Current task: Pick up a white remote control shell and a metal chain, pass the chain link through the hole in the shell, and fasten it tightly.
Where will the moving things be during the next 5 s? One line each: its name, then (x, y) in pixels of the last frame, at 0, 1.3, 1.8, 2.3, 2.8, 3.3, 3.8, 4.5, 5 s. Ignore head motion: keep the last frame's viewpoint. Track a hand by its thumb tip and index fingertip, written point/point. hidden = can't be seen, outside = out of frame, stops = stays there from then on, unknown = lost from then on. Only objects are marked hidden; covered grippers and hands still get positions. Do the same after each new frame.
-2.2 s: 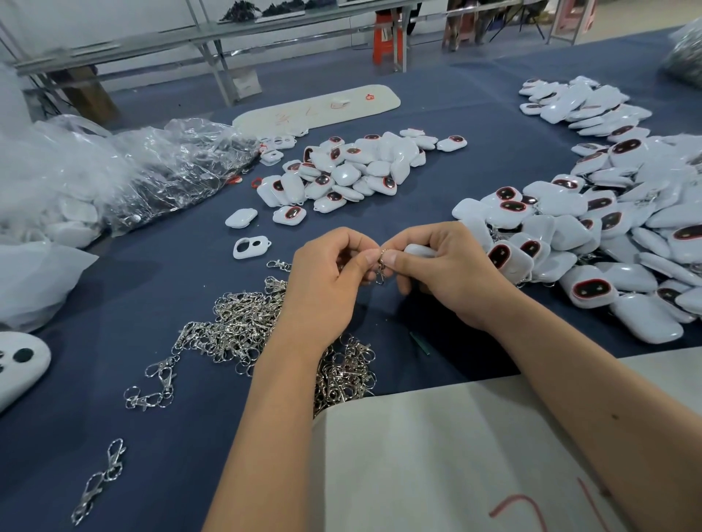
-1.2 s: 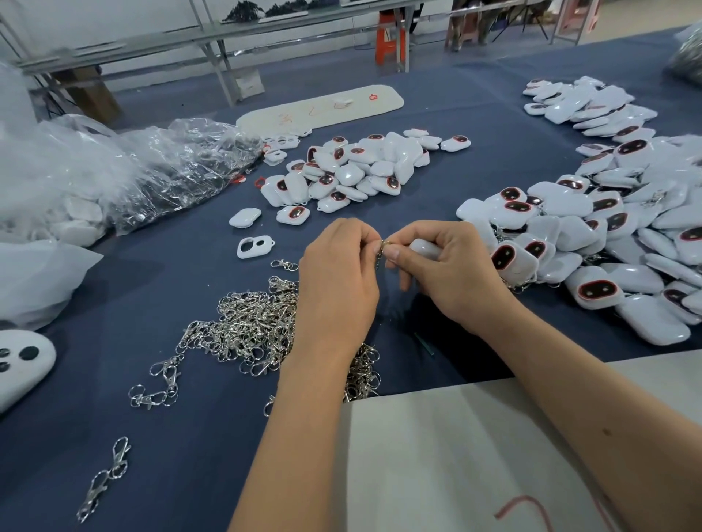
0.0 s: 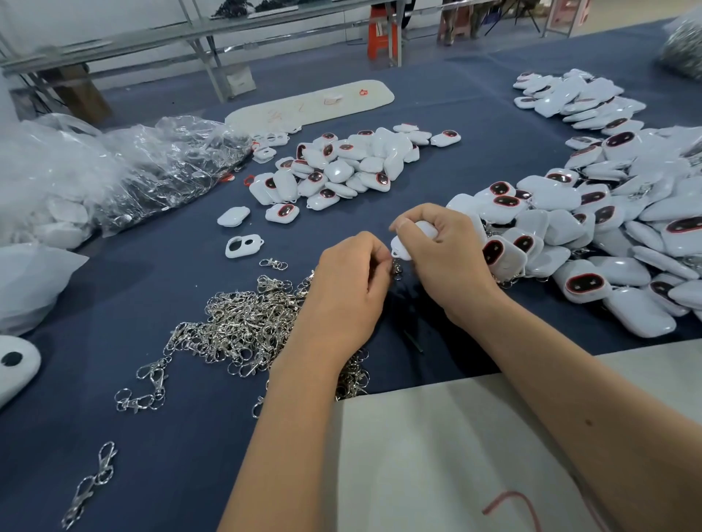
white remote control shell: (412, 239) (402, 241) (398, 243) (377, 238) (390, 230) (391, 228) (389, 225) (388, 223) (383, 228)
metal chain clasp: (396, 270) (388, 261) (385, 260) (364, 273) (367, 246) (374, 265) (365, 246) (362, 231) (356, 243)
left hand: (380, 263)/(384, 267) (375, 240)/(384, 247) (376, 249)/(384, 253) (348, 267)/(356, 275) (360, 239)/(360, 232) (352, 257)/(365, 256) (358, 238)/(363, 236) (363, 241)/(369, 240) (356, 233)/(361, 231)
right hand: (400, 223)/(394, 230) (397, 227)/(397, 238) (393, 221)/(390, 238) (359, 247)/(366, 244) (376, 221)/(383, 223) (373, 236)/(377, 241) (381, 227)/(375, 221) (383, 236)/(375, 211) (373, 243)/(370, 216)

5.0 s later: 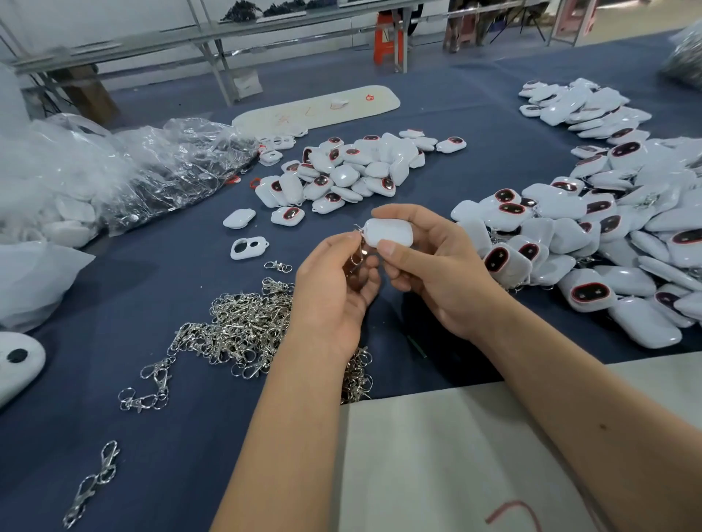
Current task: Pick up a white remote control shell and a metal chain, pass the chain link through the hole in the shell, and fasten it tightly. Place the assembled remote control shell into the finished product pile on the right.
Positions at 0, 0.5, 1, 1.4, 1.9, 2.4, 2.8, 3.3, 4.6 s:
white remote control shell: (388, 233) (391, 234) (395, 233) (408, 225) (414, 244) (414, 244) (414, 244) (550, 307) (546, 311)
metal chain clasp: (361, 247) (361, 236) (364, 243) (368, 242) (401, 245) (436, 248) hidden hidden hidden
white remote control shell: (287, 216) (287, 216) (287, 216) (287, 216) (287, 216) (280, 215) (330, 235) (413, 217) (433, 255)
metal chain clasp: hidden hidden hidden hidden hidden hidden hidden (340, 263) (391, 263)
left hand: (361, 237)/(366, 235) (360, 240)/(356, 236) (357, 244)/(364, 243) (363, 246)/(366, 236) (308, 272)/(298, 251) (286, 284)/(305, 265) (346, 266)/(331, 269) (323, 244)/(321, 255) (385, 258)/(386, 258)
right hand: (378, 248)/(376, 220) (385, 242)/(377, 221) (389, 242)/(379, 221) (399, 231)/(396, 212) (450, 228)/(484, 177) (295, 240)/(271, 217) (338, 242)/(331, 229) (413, 228)/(402, 223) (399, 256)/(388, 240)

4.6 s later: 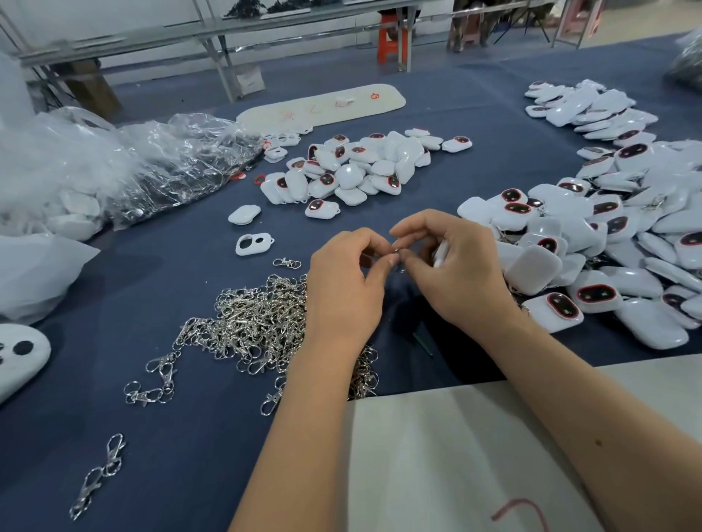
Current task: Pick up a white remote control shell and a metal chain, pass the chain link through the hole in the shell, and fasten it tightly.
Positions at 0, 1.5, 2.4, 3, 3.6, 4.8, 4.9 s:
metal chain clasp: (398, 261) (386, 257) (390, 262) (386, 254) (391, 254) (390, 259) (390, 261)
left hand: (391, 256)/(393, 256) (373, 256)/(383, 261) (372, 251)/(378, 261) (373, 250)/(381, 258) (380, 249)/(385, 256) (379, 253)/(384, 261) (374, 253)/(382, 261)
right hand: (405, 254)/(396, 238) (395, 254)/(389, 257) stops

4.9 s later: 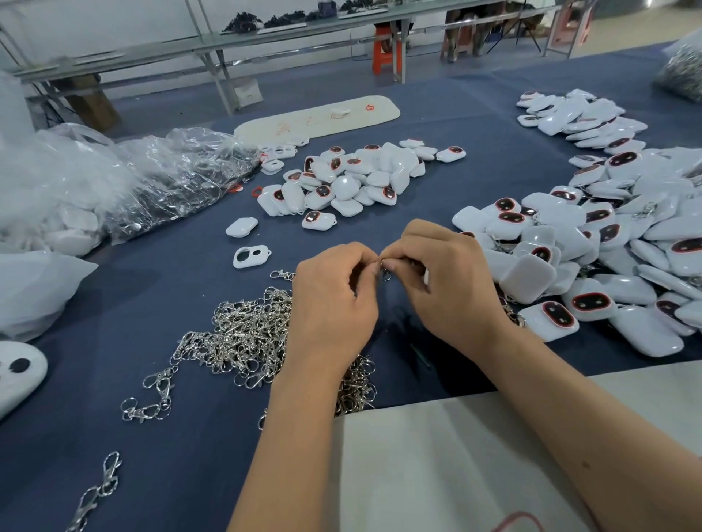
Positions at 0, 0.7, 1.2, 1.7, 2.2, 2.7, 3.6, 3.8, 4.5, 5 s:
white remote control shell: (427, 275) (442, 261) (441, 256) (421, 254) (419, 263) (418, 261) (409, 250) (406, 248) (405, 243) (403, 238)
metal chain clasp: (386, 272) (389, 256) (389, 261) (402, 284) (403, 283) (404, 282) (387, 273) (389, 275) (377, 258) (377, 250)
left hand: (370, 265)/(378, 273) (377, 246)/(386, 255) (376, 250)/(382, 261) (389, 275)/(394, 283) (390, 285)/(396, 291) (393, 273)/(396, 284) (376, 270)/(377, 275) (376, 265)/(376, 276) (368, 258)/(374, 258) (375, 257)/(382, 253)
right hand: (397, 255)/(388, 266) (402, 242)/(394, 247) (396, 224)/(403, 247) (413, 230)/(406, 244) (409, 241)/(405, 263) (413, 238)/(405, 260) (392, 251)/(394, 246) (385, 247)/(394, 242) (392, 246)/(389, 234) (393, 247)/(386, 229)

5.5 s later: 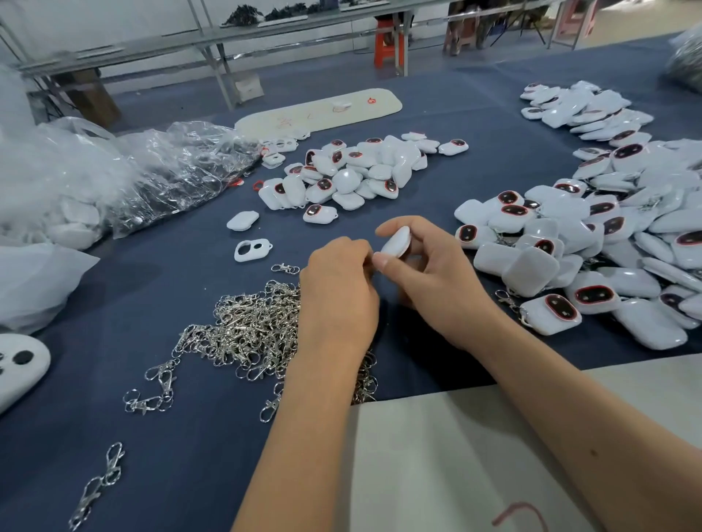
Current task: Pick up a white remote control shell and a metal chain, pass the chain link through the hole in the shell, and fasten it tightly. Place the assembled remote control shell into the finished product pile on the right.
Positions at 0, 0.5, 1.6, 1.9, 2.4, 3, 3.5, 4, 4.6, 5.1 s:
white remote control shell: (396, 243) (404, 230) (403, 234) (415, 230) (426, 226) (439, 221) stops
metal chain clasp: (379, 242) (378, 240) (371, 244) (378, 251) (404, 250) (436, 250) hidden hidden hidden hidden
white remote control shell: (320, 214) (320, 214) (320, 214) (320, 214) (320, 214) (320, 228) (410, 264) (432, 259) (427, 256) (423, 259)
metal chain clasp: (285, 268) (285, 268) (285, 268) (285, 268) (296, 271) (309, 276) (345, 264) (385, 252) (388, 267) (386, 267)
left hand: (356, 262)/(367, 270) (371, 244)/(380, 245) (364, 247)/(375, 254) (379, 250)/(383, 254) (299, 278)/(305, 263) (302, 269)/(304, 271) (359, 258)/(354, 263) (381, 260)/(373, 257) (380, 254)/(385, 260) (376, 260)/(385, 265)
right hand: (379, 256)/(382, 239) (396, 236)/(384, 217) (395, 240)/(382, 222) (402, 233)/(402, 219) (409, 232)/(415, 205) (326, 243)/(312, 214) (400, 268)/(373, 263) (392, 255)/(392, 260) (396, 250)/(391, 257) (391, 259)/(387, 263)

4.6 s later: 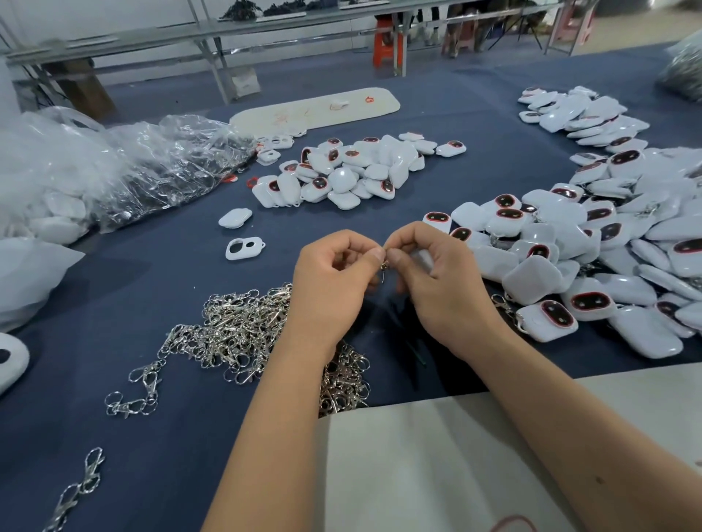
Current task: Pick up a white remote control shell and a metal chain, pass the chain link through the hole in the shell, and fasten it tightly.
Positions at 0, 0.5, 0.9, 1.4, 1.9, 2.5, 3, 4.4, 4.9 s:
white remote control shell: (423, 259) (419, 262) (418, 262) (421, 262) hidden hidden (417, 267) (412, 267) (417, 264)
metal chain clasp: (383, 269) (381, 270) (383, 270) (382, 280) (382, 312) (384, 309) (373, 256) (376, 279) (375, 270)
left hand: (375, 256)/(381, 261) (371, 262)/(380, 267) (373, 263)/(378, 271) (374, 256)/(380, 260) (378, 276)/(371, 285) (389, 317)/(384, 308) (369, 257)/(360, 255) (365, 262)/(373, 272) (362, 256)/(373, 264)
right hand: (392, 252)/(386, 259) (387, 261)/(382, 265) (391, 259)/(385, 265) (389, 255)/(382, 262) (412, 236)/(397, 245) (406, 241)/(393, 247) (381, 264)/(372, 267) (384, 266)/(378, 271) (384, 264)/(377, 272)

